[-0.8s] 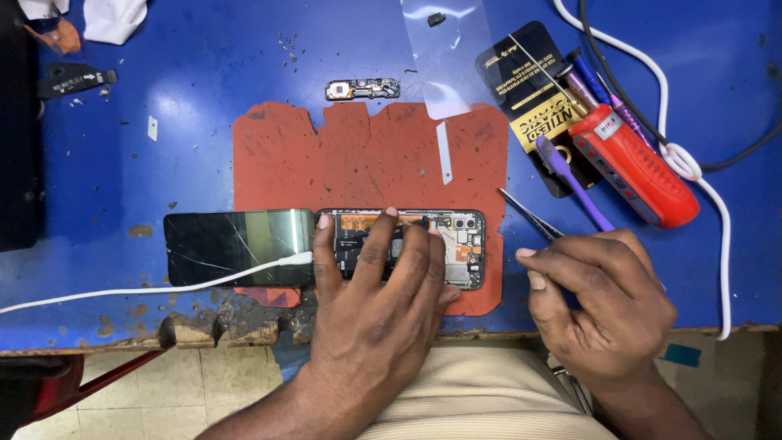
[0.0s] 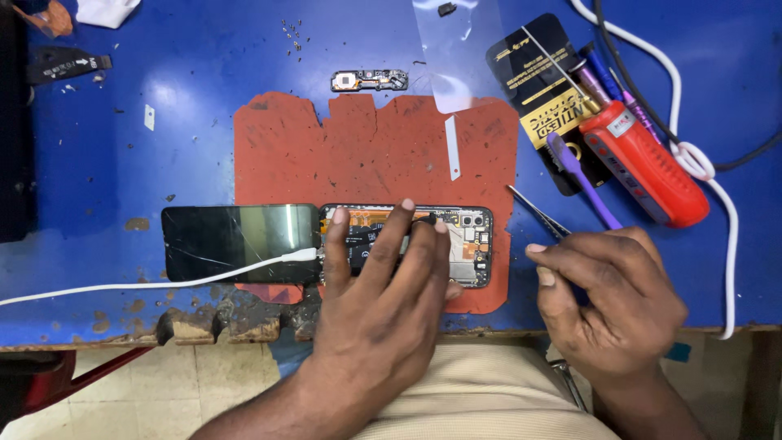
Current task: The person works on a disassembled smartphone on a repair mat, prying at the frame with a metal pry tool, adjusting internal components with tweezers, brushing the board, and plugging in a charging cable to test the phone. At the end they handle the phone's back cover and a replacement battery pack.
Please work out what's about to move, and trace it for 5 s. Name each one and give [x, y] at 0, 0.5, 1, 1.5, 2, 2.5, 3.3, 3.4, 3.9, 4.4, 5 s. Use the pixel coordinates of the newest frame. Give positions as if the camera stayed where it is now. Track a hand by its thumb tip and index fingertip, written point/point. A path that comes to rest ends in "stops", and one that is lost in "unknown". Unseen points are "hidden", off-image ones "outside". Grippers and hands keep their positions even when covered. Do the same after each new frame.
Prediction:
phone display panel with black front and metallic back: [241, 244] [241, 244] [241, 244] [241, 244] [241, 244] [241, 244] [241, 250] [242, 249] [239, 163] [372, 79] [414, 98]
white charging cable: [159, 285] [159, 285] [111, 282] [128, 285] [134, 297] [132, 301] [95, 314] [95, 314] [114, 316] [110, 271] [123, 260]
left hand: [445, 289]/[434, 235] [138, 323]/[145, 328] [200, 292]/[181, 269] [191, 297]/[187, 282] [217, 308]/[211, 294] [220, 312]/[213, 298] [215, 368]/[210, 363] [210, 369]/[205, 362] [201, 368]/[202, 347] [189, 310]/[198, 285] [203, 291]/[208, 265]
right hand: [540, 257]/[542, 247] [521, 263]/[523, 262] [504, 265]/[503, 255] [470, 259]/[465, 253] [471, 271]/[464, 259] [472, 272]/[464, 258] [219, 319]/[161, 247] [210, 336]/[133, 246] [204, 274]/[160, 155] [306, 139]/[313, 55] [375, 160]/[357, 75]

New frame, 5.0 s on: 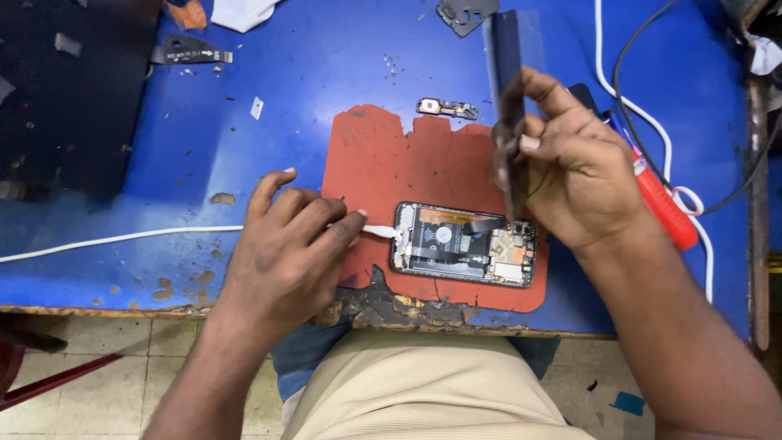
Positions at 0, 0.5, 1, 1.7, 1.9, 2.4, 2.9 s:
phone display panel with black front and metallic back: [508, 116] [570, 100] [563, 58] [537, 64] [499, 77] [491, 83] [502, 93]
left hand: [340, 242]/[360, 215] [444, 89]/[475, 54] [474, 86]/[463, 70] [480, 47]/[478, 2] [478, 42]/[472, 5] [452, 51]/[454, 42] outside/[378, 8]
right hand: [537, 138]/[511, 82] [646, 79]/[516, 74] [631, 34]/[533, 29] [594, 53]/[497, 53] [537, 114]/[464, 112] [532, 115]/[464, 111] [555, 92]/[472, 103]

